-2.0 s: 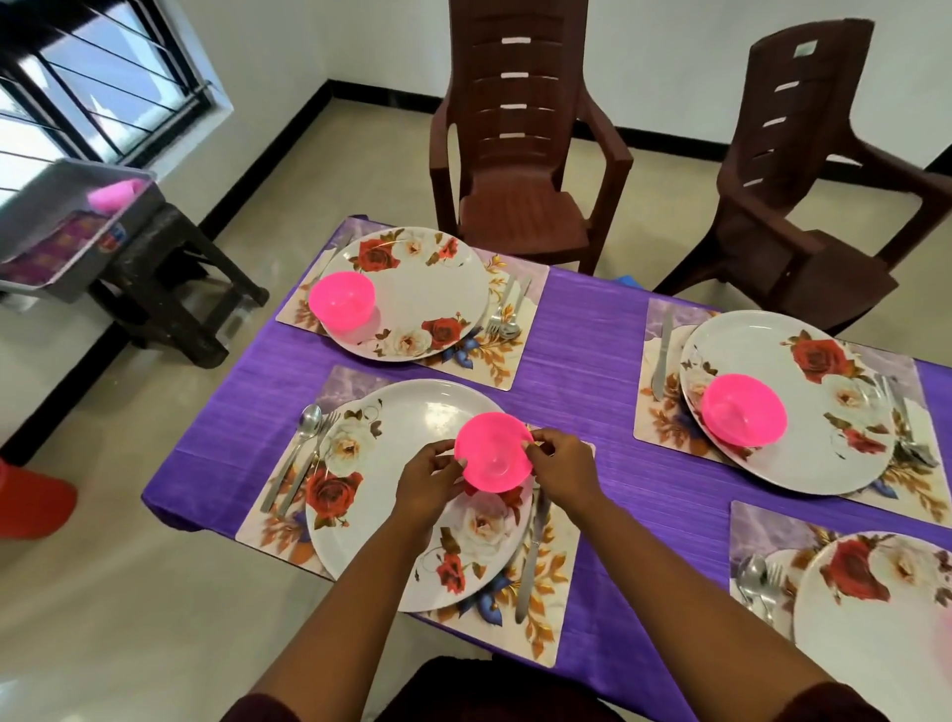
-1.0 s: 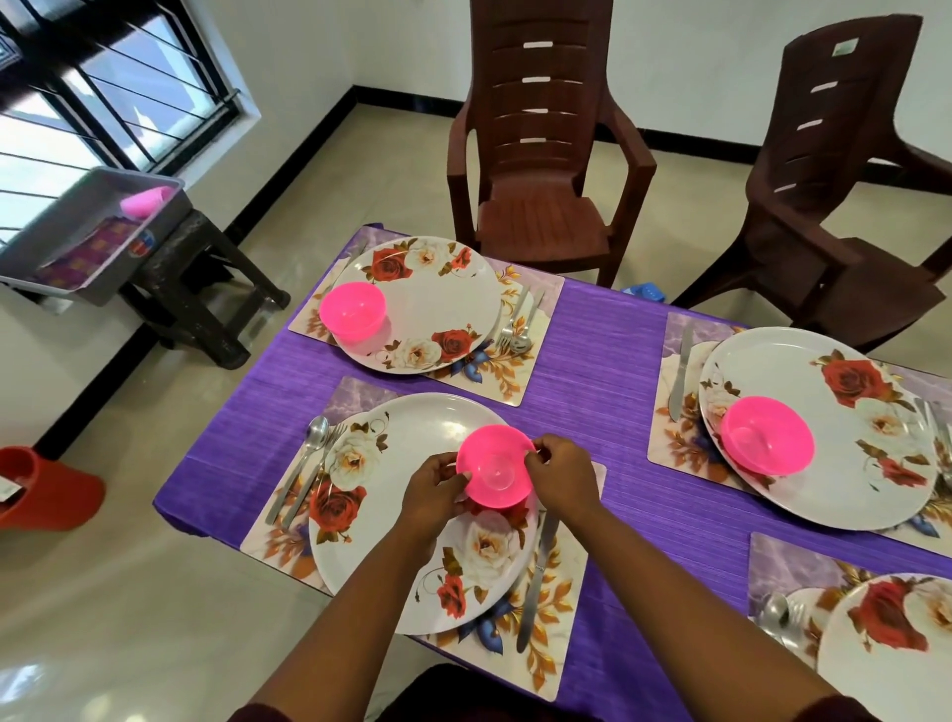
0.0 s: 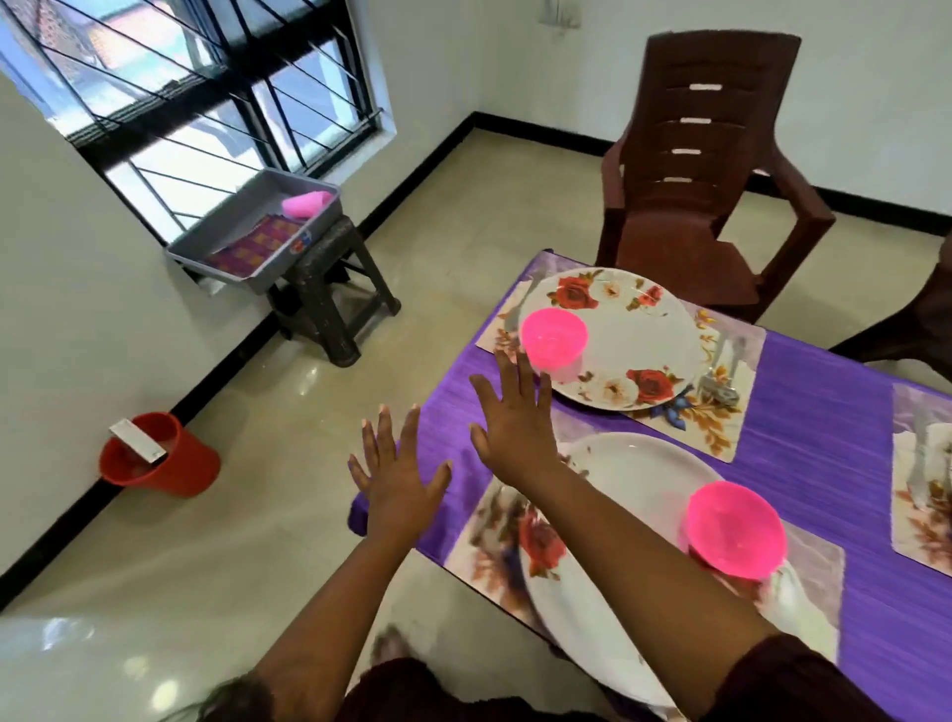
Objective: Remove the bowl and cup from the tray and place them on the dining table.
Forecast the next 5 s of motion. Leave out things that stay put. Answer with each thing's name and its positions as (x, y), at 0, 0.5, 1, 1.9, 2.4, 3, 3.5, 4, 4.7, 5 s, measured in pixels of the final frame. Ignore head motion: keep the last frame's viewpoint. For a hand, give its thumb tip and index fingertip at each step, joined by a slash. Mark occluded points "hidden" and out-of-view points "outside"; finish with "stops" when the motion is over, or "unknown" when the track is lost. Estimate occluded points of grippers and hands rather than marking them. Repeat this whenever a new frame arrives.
pink plastic cup: (306, 205) (306, 205) (306, 205) (306, 205) (306, 205) (309, 202) (279, 149) (334, 129) (466, 163) (536, 167)
left hand: (450, 456)/(412, 405) (233, 385)/(196, 343) (196, 277)/(183, 244) (235, 184)/(229, 172) (255, 178)/(249, 172) (300, 209)/(307, 189) (284, 148)/(277, 127) (324, 124)/(343, 98) (460, 149)/(492, 134) (527, 152)/(566, 139)
right hand: (479, 443)/(480, 393) (270, 344)/(278, 305) (235, 246)/(246, 234) (248, 155)/(256, 159) (277, 156)/(285, 162) (296, 194)/(298, 195) (273, 128)/(281, 125) (344, 99)/(343, 110) (495, 127)/(504, 158) (571, 132)/(570, 169)

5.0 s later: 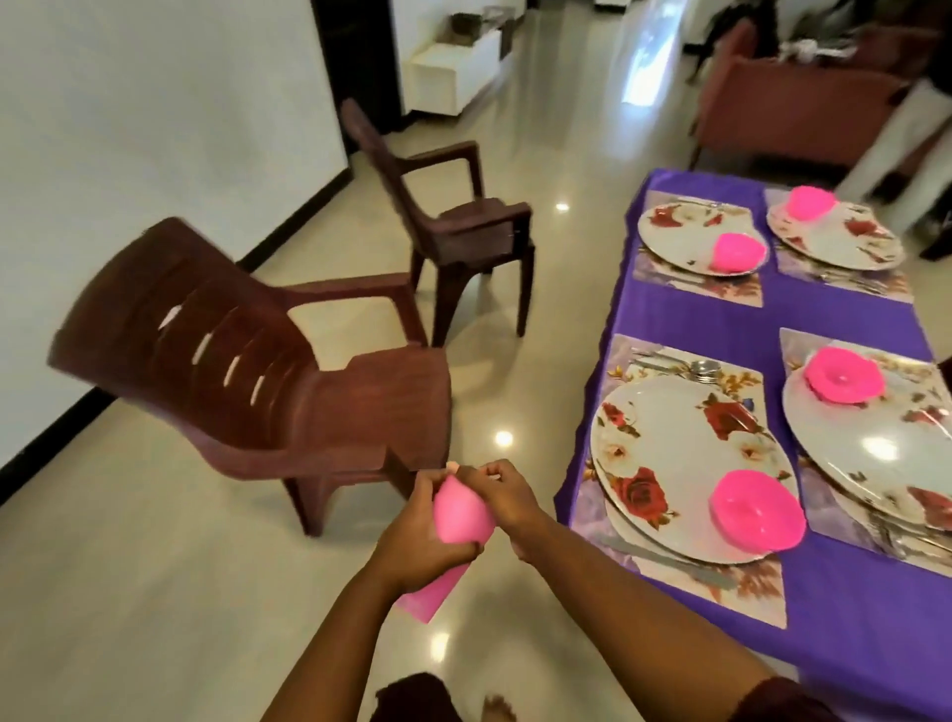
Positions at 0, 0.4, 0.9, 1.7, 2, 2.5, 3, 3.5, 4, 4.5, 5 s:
pink plastic cup: (452, 539) (545, 421) (629, 401) (703, 442) (737, 433) (732, 421) (712, 414) (704, 411) (704, 407) (690, 407) (682, 347)
pink plastic cup: hidden hidden hidden (845, 553) (851, 621) (827, 611) (817, 603) (810, 602) (805, 608) stops
left hand: (481, 547)/(453, 476) (565, 428)/(576, 371) (671, 409)/(698, 366) (785, 444)/(816, 440) (820, 421)/(835, 431) (811, 399)/(821, 416) (788, 392)/(798, 413) (777, 392)/(792, 408) (772, 389)/(794, 401) (742, 407)/(773, 394) (744, 342)/(757, 332)
right hand: (451, 465)/(470, 478) (575, 366)/(583, 391) (691, 354)/(691, 389) (928, 502)/(947, 571) (866, 548)/(942, 624) (807, 529)/(902, 605) (791, 519)/(895, 593) (785, 515)/(897, 600) (889, 502)/(926, 540) (754, 363)/(779, 392) (742, 313)/(748, 325)

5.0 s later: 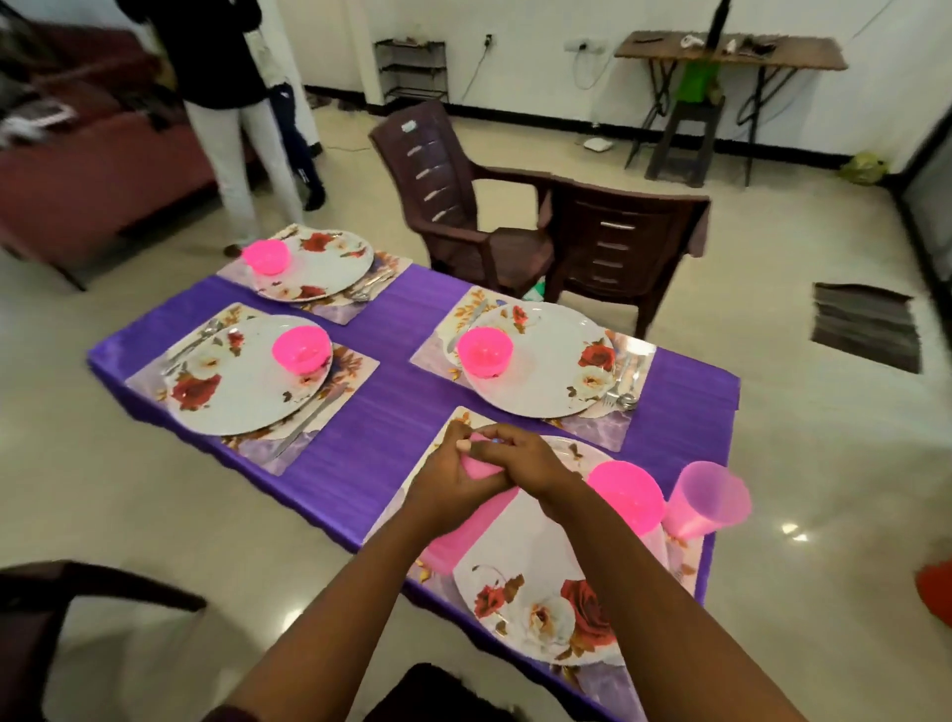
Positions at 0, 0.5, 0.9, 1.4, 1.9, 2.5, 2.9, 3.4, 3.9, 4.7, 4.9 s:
pink plastic cup: (469, 521) (339, 495) (223, 452) (227, 405) (216, 356) (212, 361) (211, 360) (105, 351) outside (63, 234) (91, 222)
pink plastic cup: hidden hidden hidden (318, 339) (347, 335) stops
left hand: (519, 471)/(486, 439) (381, 450)/(362, 417) (261, 414)/(258, 365) (266, 363)/(267, 333) (241, 313)/(242, 300) (236, 316)/(237, 306) (242, 325)/(212, 294) (138, 318)/(89, 280) outside (94, 218)/(97, 204) (117, 212)/(125, 195)
right hand: (464, 445)/(466, 438) (345, 420)/(342, 420) (228, 390)/(253, 372) (285, 307)/(325, 292) (322, 346)/(341, 302) (302, 348)/(340, 300) (224, 292)/(240, 290) (74, 303)/(117, 306) outside (86, 202)/(106, 212) (114, 192)/(133, 204)

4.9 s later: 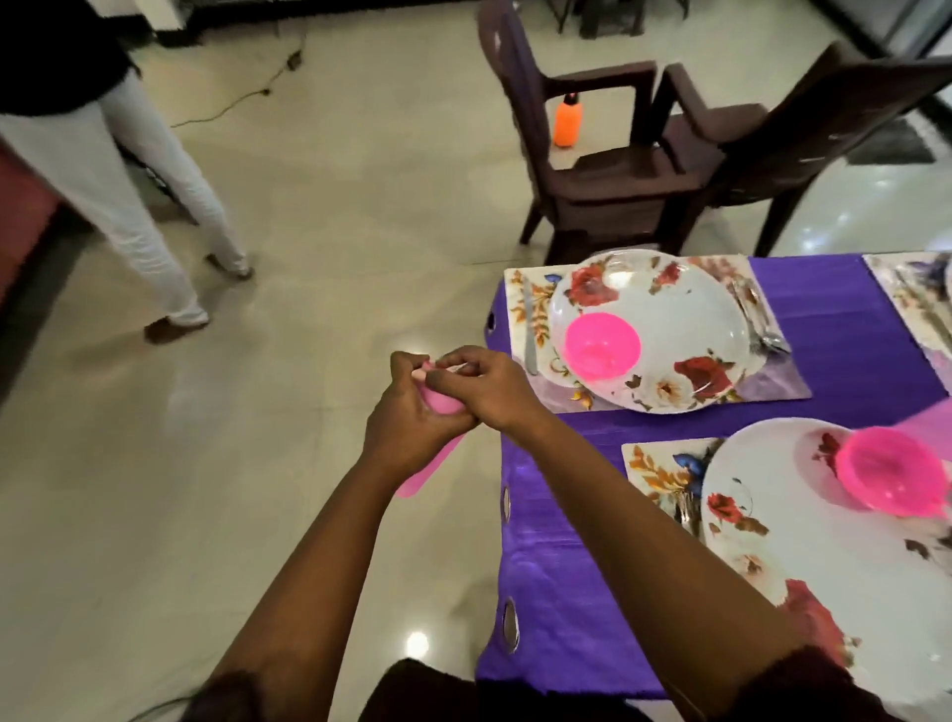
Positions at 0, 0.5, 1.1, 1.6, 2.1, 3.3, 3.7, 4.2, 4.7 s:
pink plastic cup: (430, 454) (392, 349) (370, 197) (476, 89) (601, 80) (611, 162) (602, 171) (606, 170) (637, 148)
pink plastic cup: hidden hidden hidden hidden (653, 142) (562, 395) (561, 386) stops
left hand: (483, 408)/(433, 363) (437, 337)/(416, 285) (410, 194)/(394, 153) (517, 106)/(521, 64) (622, 136)/(666, 102) (630, 207)/(697, 225) (622, 214)/(679, 235) (637, 208)/(688, 231) (672, 184)/(737, 220)
right hand: (423, 371)/(436, 370) (399, 284)/(425, 286) (381, 150)/(405, 161) (507, 56)/(529, 77) (643, 101)/(676, 119) (565, 345)/(574, 398) (561, 334)/(579, 382) (597, 321)/(598, 394) (673, 205)/(727, 218)

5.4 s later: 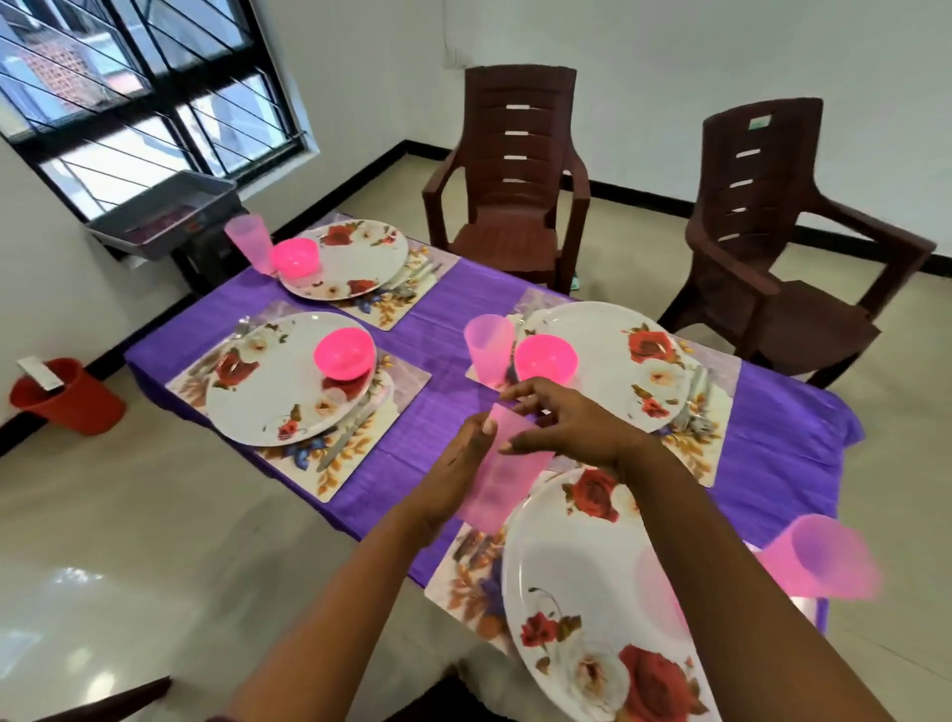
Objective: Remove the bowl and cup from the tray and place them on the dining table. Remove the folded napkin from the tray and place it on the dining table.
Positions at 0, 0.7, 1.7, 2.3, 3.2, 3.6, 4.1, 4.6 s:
pink plastic cup: (503, 472) (369, 379) (382, 340) (382, 340) (389, 342) (389, 342) hidden hidden
left hand: (497, 430)/(501, 420) (381, 414)/(360, 362) (355, 334)/(367, 316) (358, 333)/(365, 315) (251, 333)/(236, 298) (100, 334)/(43, 302) (23, 317)/outside outside
right hand: (496, 444)/(498, 398) (363, 390)/(375, 330) (380, 363)/(386, 312) (381, 361)/(394, 304) (259, 319)/(271, 271) (128, 325)/(126, 277) (44, 312)/(41, 277) (18, 265)/(24, 238)

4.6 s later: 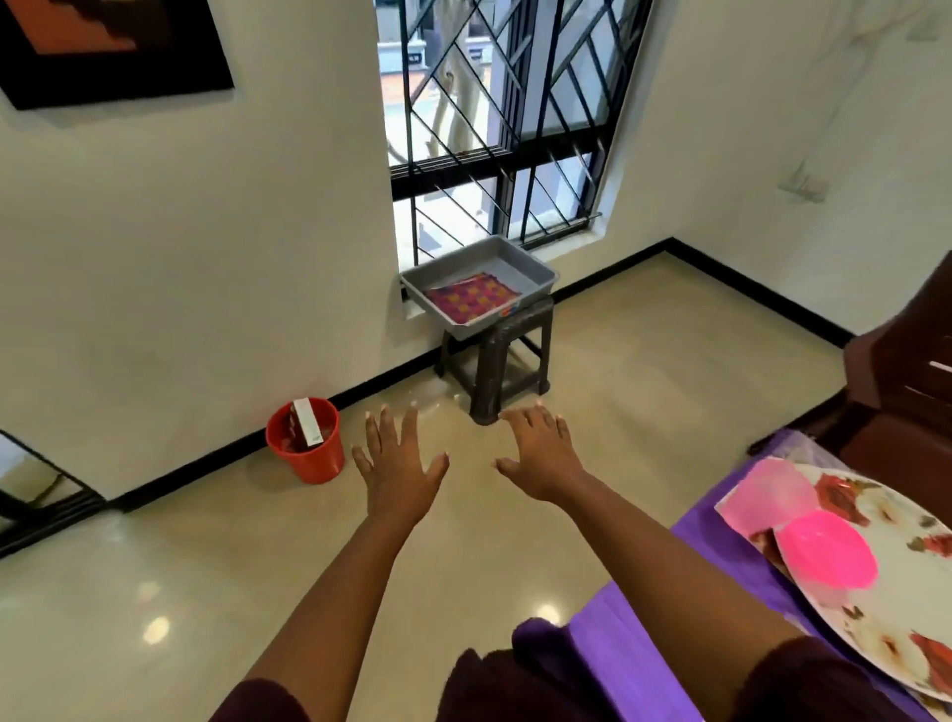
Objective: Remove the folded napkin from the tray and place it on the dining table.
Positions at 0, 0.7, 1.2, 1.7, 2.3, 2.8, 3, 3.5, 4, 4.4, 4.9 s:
purple and orange checkered napkin: (472, 296) (472, 296) (472, 296) (472, 296) (464, 281) (491, 229) (495, 215) (504, 188) (496, 200) (495, 210) (503, 179)
left hand: (447, 440)/(416, 392) (448, 282)/(441, 258) (473, 263)/(466, 252) (500, 258)/(497, 247) (505, 277)/(508, 264) (496, 209)/(495, 202) (490, 189)/(496, 179) (479, 179)/(485, 158) (488, 184)/(459, 166) (497, 186)/(474, 181) (476, 165)/(479, 160)
right hand: (493, 451)/(502, 405) (488, 281)/(497, 270) (509, 264)/(513, 261) (516, 261)/(519, 263) (511, 273)/(507, 274) (507, 211)/(503, 199) (517, 198)/(513, 197) (541, 183)/(539, 184) (507, 181)/(504, 175) (501, 185)/(499, 185) (537, 167)/(534, 160)

